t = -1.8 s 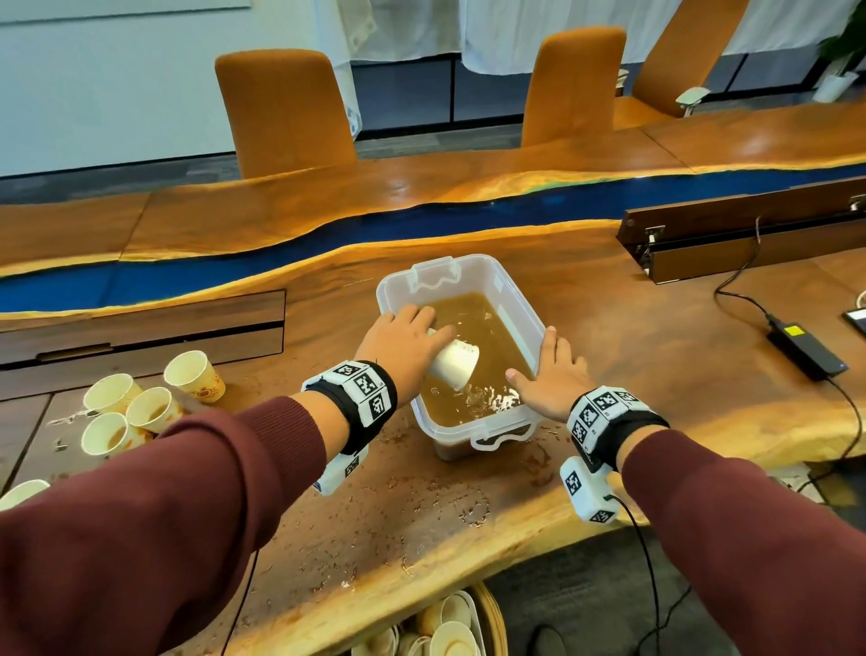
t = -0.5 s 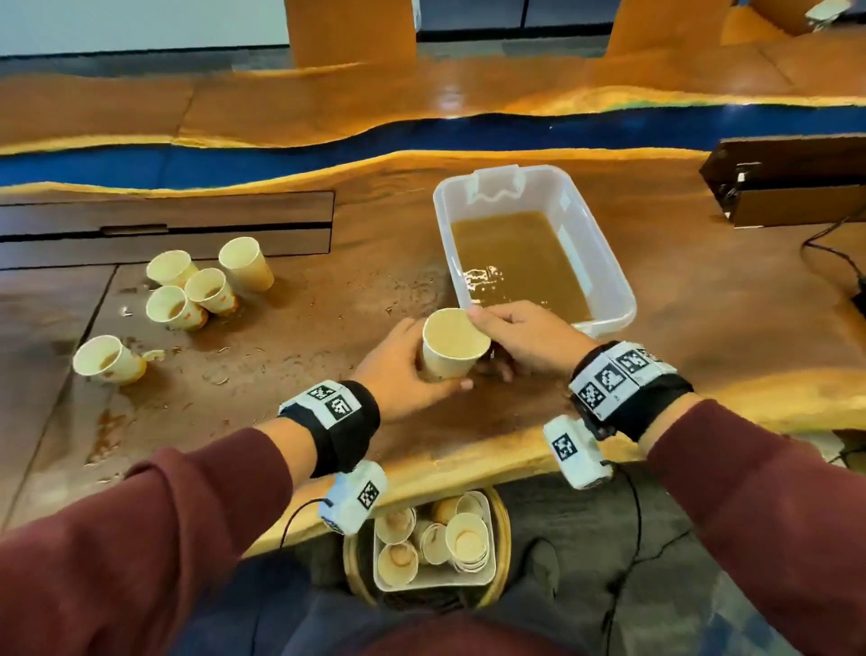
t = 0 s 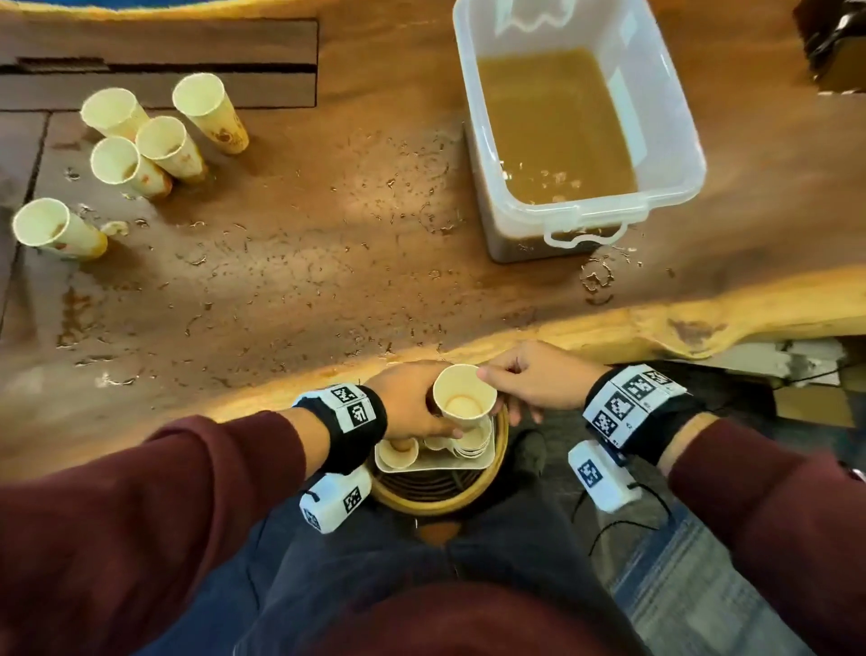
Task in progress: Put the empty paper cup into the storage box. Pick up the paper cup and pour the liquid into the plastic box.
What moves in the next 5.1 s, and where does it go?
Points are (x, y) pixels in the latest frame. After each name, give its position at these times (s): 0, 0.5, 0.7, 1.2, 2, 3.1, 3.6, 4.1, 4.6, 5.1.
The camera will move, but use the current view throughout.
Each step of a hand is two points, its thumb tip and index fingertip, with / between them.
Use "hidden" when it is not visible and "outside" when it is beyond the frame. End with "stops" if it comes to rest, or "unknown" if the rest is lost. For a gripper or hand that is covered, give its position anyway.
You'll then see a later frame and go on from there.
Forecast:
white paper cup: (464, 396) (477, 424) stops
orange-patterned paper cup: (129, 166) (129, 166) (129, 166) (129, 166) (127, 166) (233, 145) (487, 67) (503, 94) (501, 82) (507, 70)
left hand: (465, 433)/(471, 385) (460, 455)/(451, 419) (460, 426)/(452, 414) (326, 230)/(325, 234) (120, 188)/(85, 153) (198, 161)/(182, 102) (514, 117)/(498, 33) (530, 123)/(513, 61) (516, 107)/(509, 38) (519, 92)/(518, 12)
right hand: (479, 370)/(482, 394) (493, 401)/(501, 428) (484, 390)/(504, 417) (333, 187)/(331, 205) (146, 201)/(113, 154) (232, 164)/(238, 149) (522, 51)/(537, 5) (635, 116)/(700, 71) (645, 114)/(697, 72) (647, 113)/(698, 71)

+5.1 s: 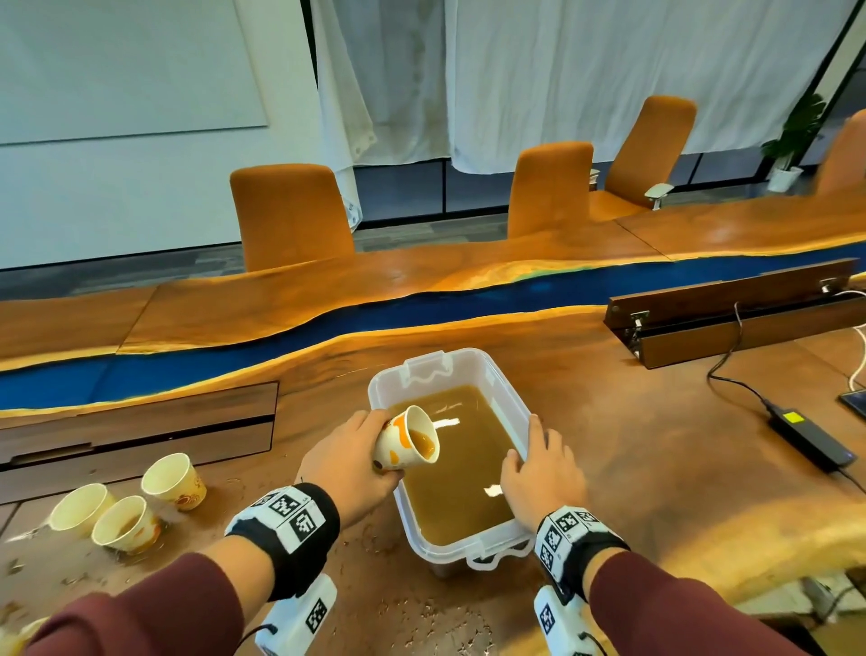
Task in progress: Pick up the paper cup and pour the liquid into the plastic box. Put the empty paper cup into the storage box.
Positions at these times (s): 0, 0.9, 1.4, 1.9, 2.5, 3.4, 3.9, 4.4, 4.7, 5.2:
orange-patterned paper cup: (406, 438) (406, 435) (409, 437) (418, 455) (421, 475) outside outside outside outside outside
left hand: (411, 468)/(400, 418) (405, 462)/(397, 412) (406, 466)/(398, 417) (405, 478)/(408, 423) (412, 501)/(413, 443) outside outside outside outside outside
right hand: (514, 447)/(538, 412) (517, 448)/(539, 415) (516, 449)/(539, 416) (516, 449)/(538, 416) (517, 448)/(538, 417) outside outside outside outside outside

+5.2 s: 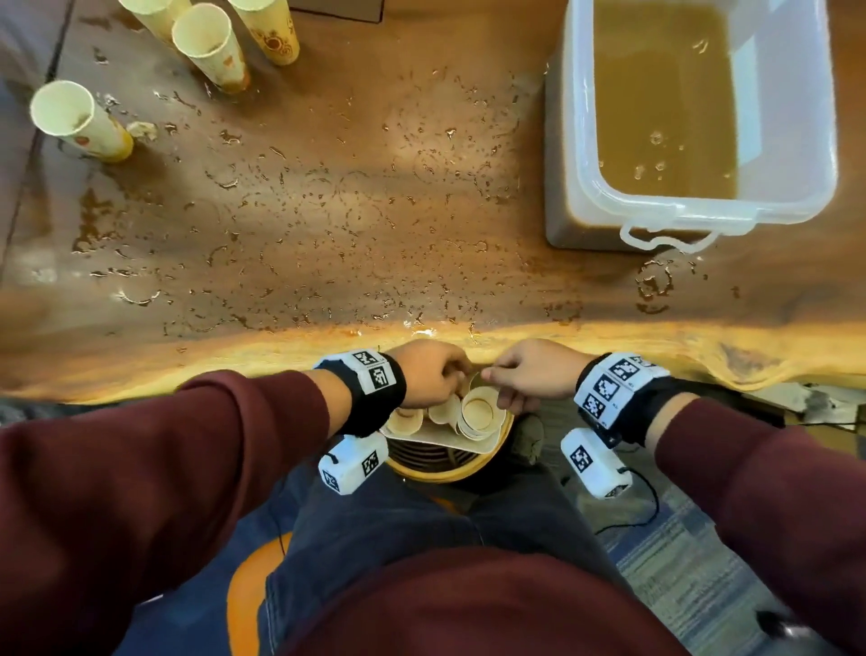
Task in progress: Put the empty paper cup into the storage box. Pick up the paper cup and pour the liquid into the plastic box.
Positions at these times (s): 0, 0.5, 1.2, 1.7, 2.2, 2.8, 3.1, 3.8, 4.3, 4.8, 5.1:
white and yellow paper cup: (80, 120) (80, 120) (90, 116) (151, 139) (364, 155) (605, 61) (620, 66) (637, 69) (647, 57) (653, 69) (667, 80)
left hand: (457, 373)/(471, 373) (208, 149)/(219, 145) (69, 134)/(50, 91) (153, 165)/(144, 128) (388, 195)/(355, 144) (609, 122)/(599, 41) (609, 130)/(618, 37) (611, 125)/(643, 25) (617, 118)/(659, 8) (607, 108)/(675, 8) (614, 109)/(689, 24)
right hand: (480, 371)/(491, 392) (262, 110)/(270, 139) (73, 145)/(76, 91) (149, 140)/(134, 105) (535, 74)/outside (746, 170)/(821, 129) (741, 168)/(815, 131) (747, 169)/(824, 133) (744, 169)/(816, 137) (749, 170)/(819, 135) (753, 170)/(819, 137)

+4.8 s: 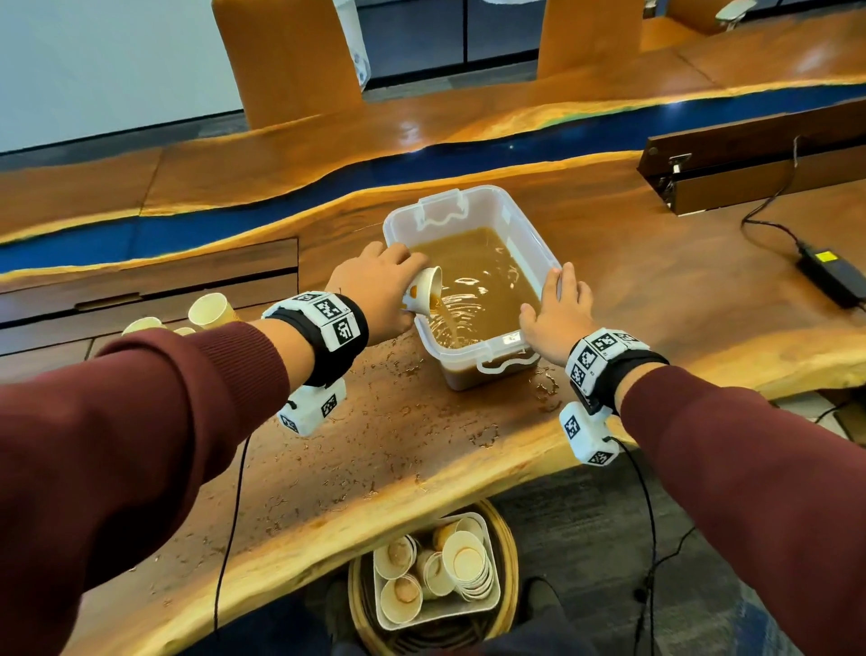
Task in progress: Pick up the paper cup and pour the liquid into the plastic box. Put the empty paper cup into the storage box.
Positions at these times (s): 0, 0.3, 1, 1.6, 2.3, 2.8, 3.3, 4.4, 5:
white and yellow paper cup: (425, 291) (433, 293) (409, 323) (399, 499) (399, 596) stops
orange-patterned paper cup: (184, 331) (184, 331) (184, 331) (184, 331) (184, 331) (184, 331) (184, 331) (186, 356) (261, 369)
left hand: (415, 313)/(425, 261) (420, 312)/(435, 265) (422, 348)/(397, 311) (417, 530)/(390, 494) (406, 617)/(383, 579) (403, 608)/(377, 567) (261, 425)/(261, 439) (172, 371)/(185, 374) (285, 389)/(263, 368)
right hand: (527, 308)/(557, 276) (528, 308)/(557, 277) (529, 306)/(551, 273) (407, 474)/(409, 477) (402, 571)/(408, 578) (389, 594)/(395, 572) (265, 379)/(266, 379) (192, 370)/(195, 368) (270, 374)/(270, 373)

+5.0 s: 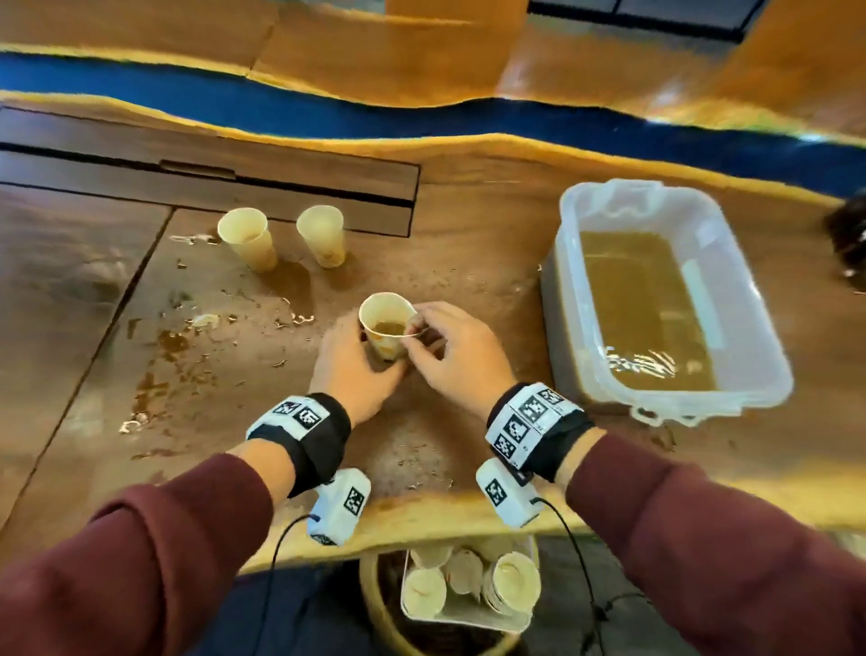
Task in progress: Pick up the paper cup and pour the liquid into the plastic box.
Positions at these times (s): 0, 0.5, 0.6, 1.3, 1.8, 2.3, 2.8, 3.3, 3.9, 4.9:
orange-patterned paper cup: (387, 325) (589, 319) (599, 313) (643, 281) (665, 279) (678, 292) (678, 295) (683, 288) (683, 309) (547, 390)
left hand: (412, 359)/(386, 323) (619, 353)/(588, 303) (629, 349)/(596, 299) (643, 319)/(630, 268) (656, 309)/(658, 257) (665, 322)/(672, 270) (658, 320)/(676, 266) (657, 309)/(691, 251) (645, 310)/(693, 276) (561, 423)/(529, 384)
right hand: (408, 340)/(408, 339) (674, 326)/(677, 298) (715, 329)/(724, 303) (710, 352)/(780, 324) (716, 351)/(782, 324) (716, 353)/(780, 325) (717, 354)/(782, 324) (717, 354)/(781, 325) (717, 353)/(781, 325) (629, 368)/(618, 387)

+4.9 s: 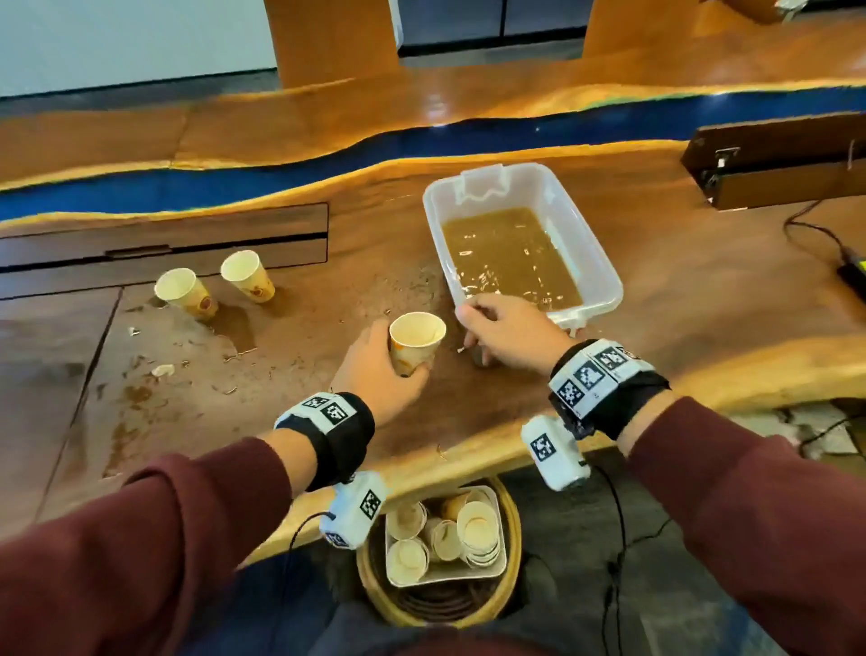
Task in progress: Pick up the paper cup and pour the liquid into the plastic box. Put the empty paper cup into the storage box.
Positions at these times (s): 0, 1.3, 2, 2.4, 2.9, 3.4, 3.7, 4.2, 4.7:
orange-patterned paper cup: (415, 341) (479, 530) stops
tall yellow paper cup: (248, 276) (248, 276) (248, 276) (248, 276) (248, 283) (258, 280) (325, 285) (435, 259) (454, 250)
left hand: (431, 363)/(405, 341) (475, 544)/(463, 497) (289, 385)/(294, 381) (226, 349)/(227, 344) (215, 321)/(216, 312) (269, 305)/(238, 277) (345, 303)/(318, 275) (450, 282)/(431, 245) (454, 276)/(446, 230)
right hand: (461, 305)/(460, 322) (487, 497)/(488, 494) (310, 321)/(308, 328) (242, 292)/(246, 275) (246, 292)/(252, 289) (264, 292)/(267, 288) (337, 294)/(334, 285) (574, 260)/(606, 234) (578, 267)/(599, 251)

